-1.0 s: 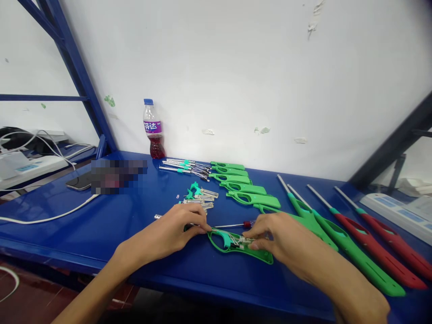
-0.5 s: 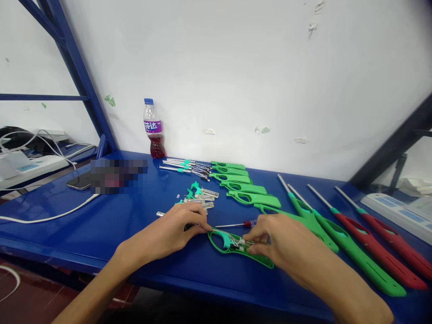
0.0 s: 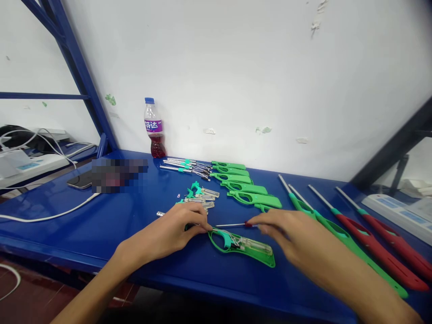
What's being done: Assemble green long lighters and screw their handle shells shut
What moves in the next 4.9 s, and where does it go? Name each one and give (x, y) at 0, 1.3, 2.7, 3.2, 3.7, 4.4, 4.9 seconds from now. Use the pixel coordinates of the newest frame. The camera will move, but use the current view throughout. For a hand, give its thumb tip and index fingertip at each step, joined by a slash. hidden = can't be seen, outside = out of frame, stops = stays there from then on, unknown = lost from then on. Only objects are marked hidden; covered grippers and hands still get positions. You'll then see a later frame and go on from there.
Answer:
green handle shell half: hidden (254, 237) (243, 241) (243, 242) hidden hidden hidden
left hand: (207, 228)/(213, 237) (208, 230)/(217, 217) (205, 232)/(213, 233) (206, 233)/(213, 237) (176, 194)/(179, 194) (183, 226)/(186, 227) (188, 231)/(195, 234)
right hand: (262, 224)/(249, 225) (260, 245)/(249, 226) (246, 251)/(237, 238) (249, 253)/(237, 237) (247, 253)/(238, 239) (245, 255)/(236, 239) (241, 253)/(231, 237)

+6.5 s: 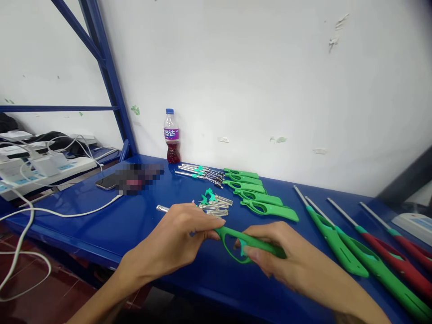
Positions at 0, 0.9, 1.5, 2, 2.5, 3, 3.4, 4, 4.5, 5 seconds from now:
green long lighter: (244, 242) (240, 254) stops
small red-handled screwdriver: hidden (263, 235) (262, 235) (263, 230) (275, 224) (271, 214) (262, 213) (253, 207) stops
tiny screw: hidden hidden hidden hidden hidden (210, 195) (215, 204) (204, 192) stops
left hand: (214, 227)/(231, 232) (204, 229)/(211, 229) (193, 202)/(197, 206) (203, 201)/(202, 195) unknown
right hand: (241, 248)/(246, 260) (263, 227)/(259, 227) (269, 235)/(268, 238) (271, 233)/(272, 237) (284, 225)/(282, 231) (282, 212)/(275, 214) (280, 213)/(268, 215) (268, 208)/(258, 208) (266, 207)/(256, 205) (267, 205)/(258, 204)

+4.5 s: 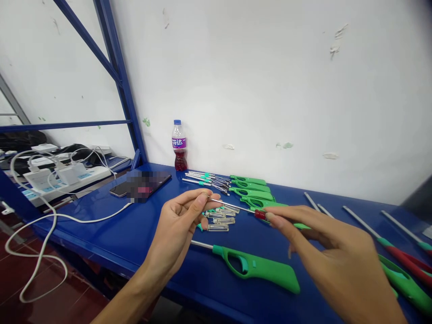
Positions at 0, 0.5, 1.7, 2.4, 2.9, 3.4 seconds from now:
green long lighter: (248, 265) (248, 265) (248, 265) (248, 265) (248, 264) (246, 254)
small red-handled screwdriver: (259, 214) (260, 213) (270, 212) (248, 212) (221, 216) (220, 212)
tiny screw: (209, 198) (208, 199) (222, 205) hidden hidden hidden
left hand: (214, 194)/(213, 193) (214, 194)/(214, 194) (224, 203)/(224, 205) (207, 203)/(213, 208) (208, 204)/(213, 208) (205, 201)/(207, 207)
right hand: (272, 215)/(263, 213) (274, 214)/(265, 212) (285, 211)/(278, 211) (299, 208)/(275, 207) (268, 276)/(266, 266) (268, 270)/(259, 252)

